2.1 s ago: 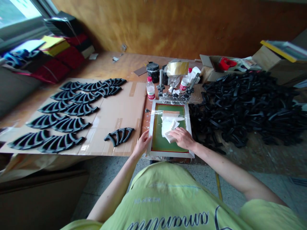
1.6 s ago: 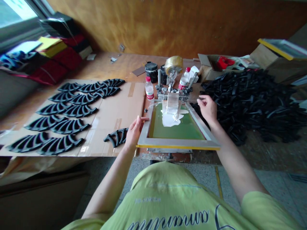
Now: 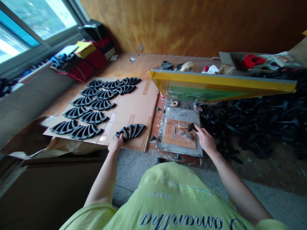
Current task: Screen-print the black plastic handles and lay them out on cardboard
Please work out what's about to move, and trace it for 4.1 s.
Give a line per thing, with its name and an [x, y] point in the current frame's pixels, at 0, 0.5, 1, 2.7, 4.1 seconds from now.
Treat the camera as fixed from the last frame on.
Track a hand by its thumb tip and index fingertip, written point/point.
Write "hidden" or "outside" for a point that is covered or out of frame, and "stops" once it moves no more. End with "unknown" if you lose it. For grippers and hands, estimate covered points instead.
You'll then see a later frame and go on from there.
screen printing frame with green mesh: [206, 89] [206, 89] [206, 89] [184, 123] [194, 88]
ink-covered squeegee: [188, 92] [188, 92] [188, 92] [188, 92] [182, 128]
bunch of black plastic handles: [133, 131] [131, 129] [128, 107] [127, 97] [127, 97]
black plastic handle: hidden [119, 136] [120, 108] [119, 98] [119, 98]
black plastic handle: [193, 128] [178, 129] [174, 127] hidden hidden
right hand: [199, 134]/[196, 127] [185, 131]/[178, 129] [184, 133]/[179, 129] unknown

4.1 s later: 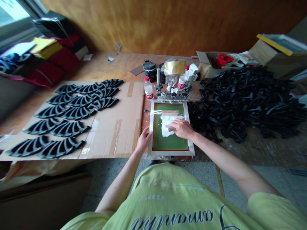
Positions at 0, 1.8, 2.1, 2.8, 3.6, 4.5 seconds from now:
screen printing frame with green mesh: [171, 127] [171, 127] [171, 127] [172, 128] [171, 127] [183, 86]
ink-covered squeegee: [171, 127] hidden hidden [170, 111] [171, 126] hidden
black plastic handle: hidden hidden [185, 123] hidden hidden [173, 129]
left hand: [152, 132]/[151, 128] [131, 134]/[127, 139] unknown
right hand: [173, 130]/[171, 130] [199, 137]/[195, 130] [187, 124]/[190, 124] [194, 115]/[193, 113] [174, 129]/[171, 130] [184, 118]/[187, 119]

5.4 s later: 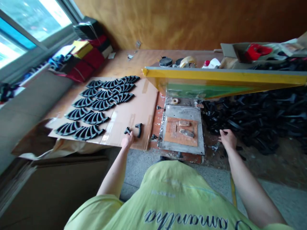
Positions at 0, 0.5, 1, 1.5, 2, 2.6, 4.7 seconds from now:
screen printing frame with green mesh: [206, 85] [206, 85] [185, 126] [182, 126] [182, 126] [200, 100] [188, 124]
ink-covered squeegee: hidden hidden [185, 104] [182, 129] [183, 132] [189, 86] [189, 86]
black plastic handle: [161, 129] [135, 131] stops
black plastic handle: hidden [183, 128] hidden hidden hidden [130, 133] [130, 133]

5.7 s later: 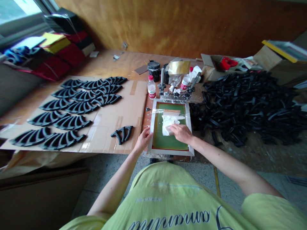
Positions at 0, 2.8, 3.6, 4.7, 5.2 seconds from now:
screen printing frame with green mesh: [171, 127] [176, 126] [190, 86] stops
ink-covered squeegee: [171, 129] [173, 106] [172, 125] hidden hidden
black plastic handle: hidden hidden hidden [172, 127] [112, 138]
left hand: [153, 133]/[151, 128] [147, 122]/[151, 122] [152, 132]/[151, 129] [154, 108]/[158, 110] [124, 135]/[126, 138]
right hand: [175, 131]/[171, 131] [192, 118]/[189, 116] [175, 129]/[172, 129] [174, 128]/[177, 128] [200, 126]/[197, 125]

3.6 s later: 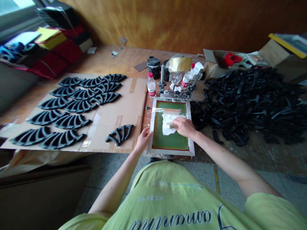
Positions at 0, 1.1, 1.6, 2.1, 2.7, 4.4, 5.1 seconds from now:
ink-covered squeegee: [173, 125] hidden hidden hidden hidden [177, 101] [175, 133]
black plastic handle: [130, 130] [130, 130] [130, 130] [130, 130] [130, 129] [113, 110] [113, 110]
black plastic handle: [124, 132] [124, 132] [124, 132] [124, 132] [124, 130] [108, 111] [108, 111]
black plastic handle: [118, 134] [118, 134] [118, 134] [118, 134] [117, 132] [103, 111] [103, 111]
black plastic handle: [112, 139] [112, 139] [112, 139] [112, 139] [109, 135] [98, 113] [98, 113]
black plastic handle: hidden [173, 126] [111, 138] [108, 140] [104, 142] [93, 116] [93, 116]
black plastic handle: hidden hidden hidden [202, 129] [170, 127] hidden hidden
left hand: [152, 131]/[151, 128] [154, 108]/[158, 109] [123, 134]/[126, 138] unknown
right hand: [175, 129]/[173, 129] [175, 128]/[177, 128] [202, 125]/[198, 124] [201, 130]/[200, 128] [174, 128]/[169, 126] [201, 111]/[198, 108] [177, 133]/[172, 134]

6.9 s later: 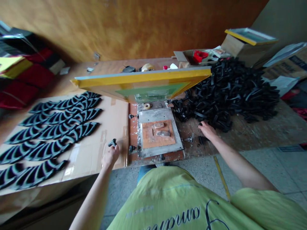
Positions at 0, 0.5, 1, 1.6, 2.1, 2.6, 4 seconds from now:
screen printing frame with green mesh: [146, 88] [146, 88] [156, 129] [156, 129] [156, 129] hidden [159, 83]
ink-covered squeegee: [146, 81] [146, 81] [146, 81] [157, 137] [159, 128] [155, 92] hidden
black plastic handle: [134, 140] [111, 148] stops
black plastic handle: [201, 123] [165, 129] hidden hidden hidden [161, 129] [161, 129]
right hand: [201, 126]/[200, 125] [171, 128]/[163, 126] [177, 118]/[173, 117] [162, 135]/[159, 137] [157, 132]/[153, 129] unknown

